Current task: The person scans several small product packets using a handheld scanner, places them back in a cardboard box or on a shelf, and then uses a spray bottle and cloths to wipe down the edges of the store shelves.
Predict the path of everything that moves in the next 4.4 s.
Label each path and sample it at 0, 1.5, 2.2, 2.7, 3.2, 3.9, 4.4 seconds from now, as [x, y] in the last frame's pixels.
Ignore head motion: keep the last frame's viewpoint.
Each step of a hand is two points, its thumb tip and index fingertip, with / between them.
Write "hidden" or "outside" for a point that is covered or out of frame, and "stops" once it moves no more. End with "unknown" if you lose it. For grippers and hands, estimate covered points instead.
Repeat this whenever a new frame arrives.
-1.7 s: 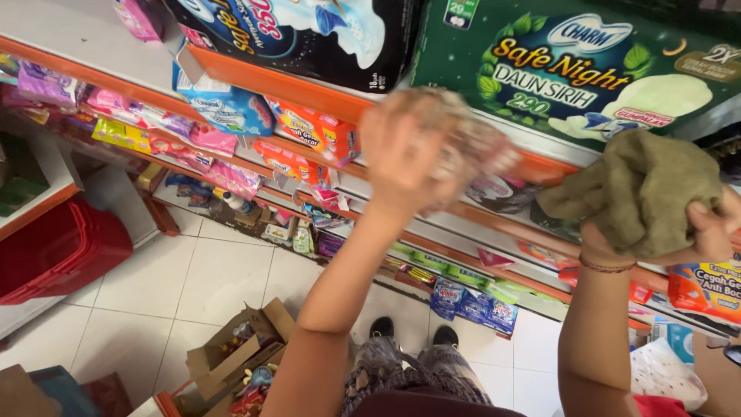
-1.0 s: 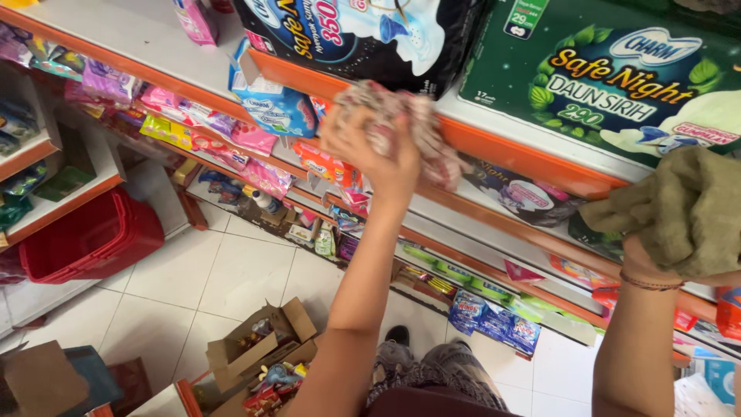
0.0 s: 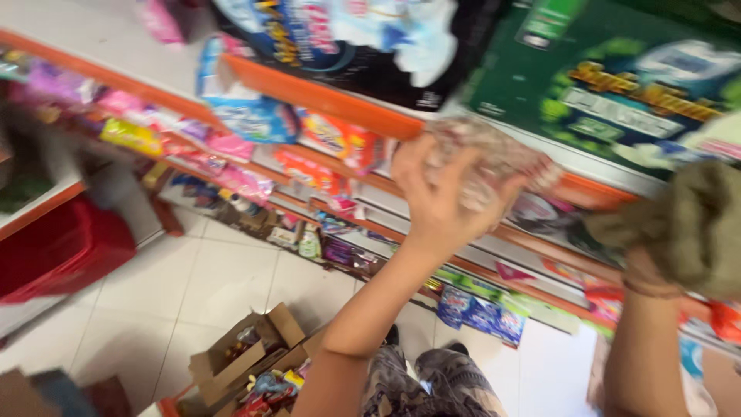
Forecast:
red and beige checkered cloth: [492, 160] outside outside outside hidden outside outside
left hand: [492, 168]/[460, 150] outside outside outside unknown

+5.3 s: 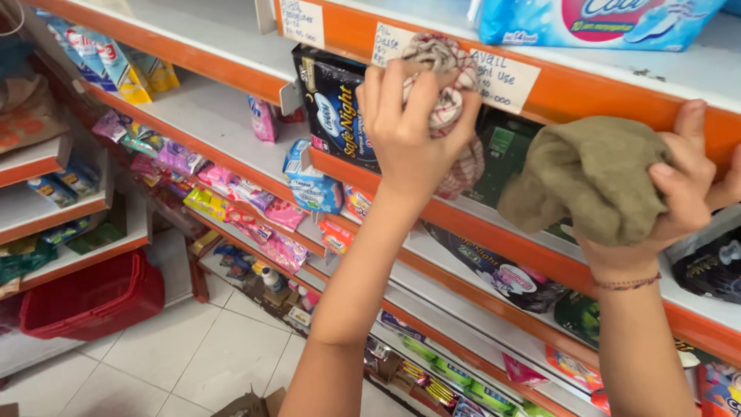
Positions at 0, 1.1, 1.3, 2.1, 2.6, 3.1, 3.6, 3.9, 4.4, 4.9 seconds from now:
red and beige checkered cloth: [449, 104] [345, 94] [326, 88] [358, 102] [346, 146] [534, 246] [534, 265] [532, 280] [511, 336] [441, 392]
olive green cloth: [591, 176] [481, 123] [479, 121] [471, 114] [454, 174] [592, 319] [615, 330] [610, 342] [590, 398] outside
blue Laurier Active Day pad pack: [602, 21] [602, 21] [602, 21] [602, 21] [602, 21] [602, 21] outside outside hidden hidden
left hand: [480, 92]/[458, 77] [343, 49]/[324, 38] [309, 18]/[289, 12] [338, 32]/[319, 39] [345, 68]/[323, 62] [537, 189]/[532, 105] [487, 20]/[466, 17] [465, 7]/[448, 10] [467, 95]/[451, 75] [455, 402]/[441, 343]
right hand: [571, 159]/[646, 167] [461, 123]/[523, 100] [457, 124]/[520, 99] [456, 110]/[513, 106] [441, 206]/[482, 156] [548, 302]/[545, 264] [579, 309]/[569, 278] [582, 311]/[571, 285] [554, 364]/[542, 343] outside/[480, 407]

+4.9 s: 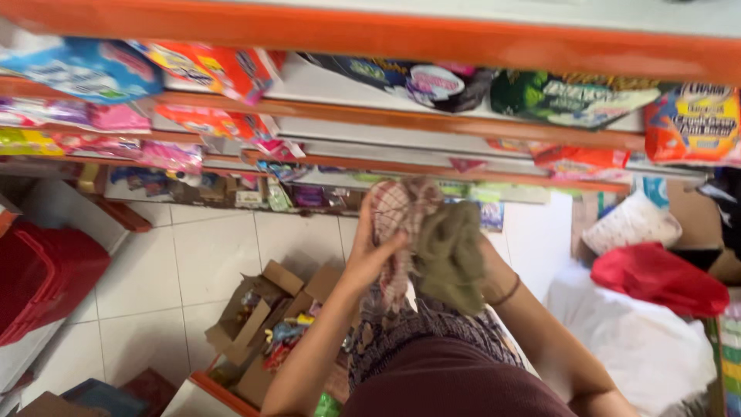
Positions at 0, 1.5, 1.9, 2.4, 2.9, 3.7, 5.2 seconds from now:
red and beige checkered cloth: [396, 232] [435, 301] [414, 315] [389, 369] [379, 380] [407, 364] [475, 229]
olive green cloth: [449, 255] [451, 318] [430, 318] [408, 371] [395, 380] [417, 381] [453, 245]
green spray bottle: [328, 405] [328, 405] [328, 405] [328, 405] [322, 408] outside [399, 236]
left hand: [412, 236]/[379, 183] [491, 349]/[460, 337] [407, 381]/[388, 375] [357, 401]/[347, 413] outside outside [439, 186]/[409, 170]
right hand: [454, 233]/[438, 226] [450, 288]/[435, 295] [431, 303]/[428, 308] [407, 361]/[407, 366] [415, 386]/[399, 377] [418, 342]/[391, 354] [443, 235]/[449, 200]

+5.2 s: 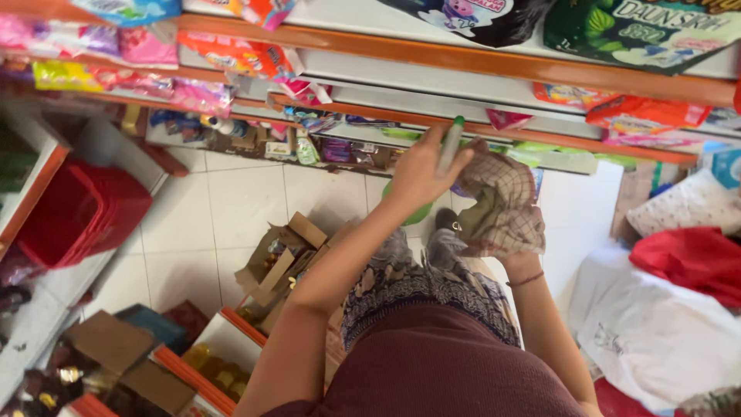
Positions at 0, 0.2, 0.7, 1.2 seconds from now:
red and beige checkered cloth: [504, 203] [502, 216] [468, 220] [453, 206]
olive green cloth: [477, 217] [470, 224] [441, 231] [431, 222]
green spray bottle: [421, 203] [433, 206] [415, 196] [361, 186]
left hand: [469, 153]/[440, 134] [486, 146]/[463, 139] [451, 128]/[440, 130] [365, 112]/[358, 115]
right hand: [468, 206]/[479, 170] [468, 210]/[483, 178] [452, 210]/[463, 182] [426, 208]/[439, 174]

